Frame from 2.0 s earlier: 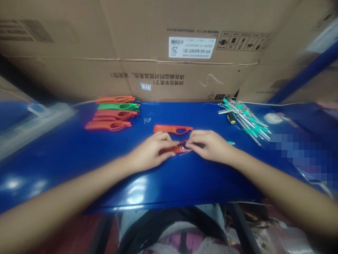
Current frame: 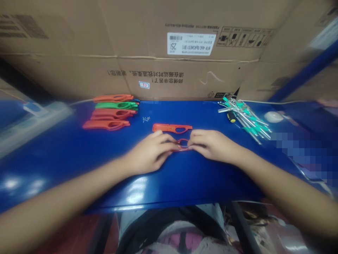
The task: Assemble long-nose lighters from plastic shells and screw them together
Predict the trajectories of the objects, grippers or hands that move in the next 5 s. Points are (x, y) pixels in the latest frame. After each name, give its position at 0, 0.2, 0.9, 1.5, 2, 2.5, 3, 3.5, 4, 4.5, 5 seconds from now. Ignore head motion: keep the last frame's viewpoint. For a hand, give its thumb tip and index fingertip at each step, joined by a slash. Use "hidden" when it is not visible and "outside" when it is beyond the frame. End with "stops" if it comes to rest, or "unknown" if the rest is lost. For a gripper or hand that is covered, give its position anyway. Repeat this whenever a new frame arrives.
small green plastic trigger: hidden hidden hidden hidden (208, 115) (198, 125) (194, 132) (194, 132) (195, 132) (191, 135) (183, 144)
left hand: (171, 152)/(181, 151) (171, 152)/(181, 151) (170, 150)/(182, 147) (167, 151)/(181, 150) (169, 153)/(181, 152) (169, 149)/(177, 145) (174, 152)/(180, 147) (172, 150)/(180, 146) stops
right hand: (190, 147)/(189, 149) (190, 146)/(190, 149) (193, 138)/(193, 139) (240, 111)/(235, 107) (208, 117)/(211, 114) (199, 128)/(197, 128) (196, 135)/(196, 135) (192, 149)/(191, 148) (199, 134)/(196, 134) (196, 138)/(197, 139) (190, 144)/(189, 147)

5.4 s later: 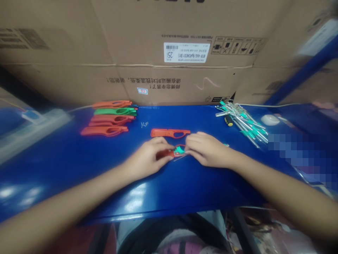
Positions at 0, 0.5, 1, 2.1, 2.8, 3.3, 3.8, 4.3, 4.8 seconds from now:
left hand: (172, 156)/(177, 150) (172, 157)/(175, 151) (171, 156)/(175, 152) (173, 158)/(180, 151) (171, 156)/(184, 148) (171, 155)/(181, 148) (172, 155)/(180, 148) (169, 156)/(179, 147) (166, 156)/(172, 148)
right hand: (186, 152)/(188, 154) (186, 152)/(187, 156) (187, 152)/(188, 156) (191, 153)/(191, 155) (191, 155)/(193, 152) (197, 153)/(197, 153) (195, 148)/(196, 150) (216, 121)/(214, 113) (211, 122)/(210, 120)

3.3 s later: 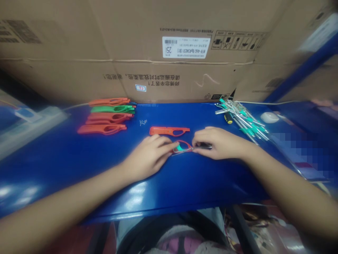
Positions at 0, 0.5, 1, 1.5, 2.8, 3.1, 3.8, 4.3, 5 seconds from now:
red lighter shell half with long metal nozzle: (176, 149) (176, 149) (178, 148) (175, 150) (171, 159) (173, 156) (175, 152) stops
left hand: (170, 153)/(180, 146) (171, 153)/(179, 146) (168, 154)/(178, 145) (165, 154)/(171, 146) (172, 157)/(176, 153) (172, 163)/(174, 160) (171, 154)/(174, 151) stops
right hand: (196, 151)/(196, 151) (194, 146)/(195, 148) (215, 118)/(214, 110) (211, 120)/(210, 118) (188, 161)/(188, 157) (189, 158)/(187, 159) (191, 148)/(190, 148) (186, 151)/(186, 151) (186, 151)/(185, 151)

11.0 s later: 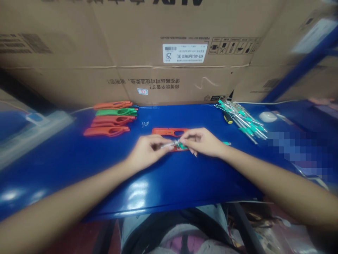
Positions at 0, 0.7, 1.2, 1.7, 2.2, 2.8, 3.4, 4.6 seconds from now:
left hand: (173, 148)/(174, 143) (173, 149)/(176, 144) (174, 150)/(176, 145) (173, 149)/(175, 144) (173, 150)/(174, 145) (172, 148)/(174, 143) (167, 154)/(169, 146) (165, 150)/(169, 150)
right hand: (178, 143)/(180, 143) (179, 145)/(181, 145) (179, 145)/(182, 146) (179, 144)/(181, 145) (179, 144)/(181, 145) (181, 143)/(180, 143) (185, 152)/(178, 145) (185, 151)/(178, 146)

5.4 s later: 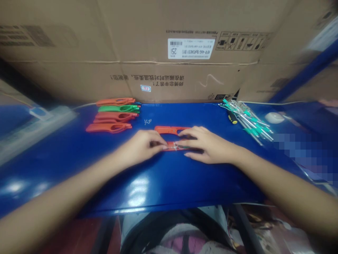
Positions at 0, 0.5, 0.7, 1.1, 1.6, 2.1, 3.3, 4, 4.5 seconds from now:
red lighter cover shell half: (173, 130) (173, 130) (173, 130) (173, 130) (173, 130) (173, 130) (179, 132) (177, 140) (175, 145)
left hand: (167, 147)/(169, 147) (167, 148)/(169, 148) (166, 148)/(168, 148) (172, 152)/(178, 146) (173, 151)/(183, 150) (172, 152)/(182, 151) (168, 155)/(176, 145) (168, 148)/(173, 138) (166, 153)/(168, 148)
right hand: (187, 155)/(176, 145) (188, 161)/(174, 148) (189, 158)/(175, 145) (191, 145)/(189, 146) (190, 150)/(190, 150) (192, 147)/(192, 148) (195, 136)/(192, 136) (189, 138)/(184, 134) (186, 151)/(181, 142)

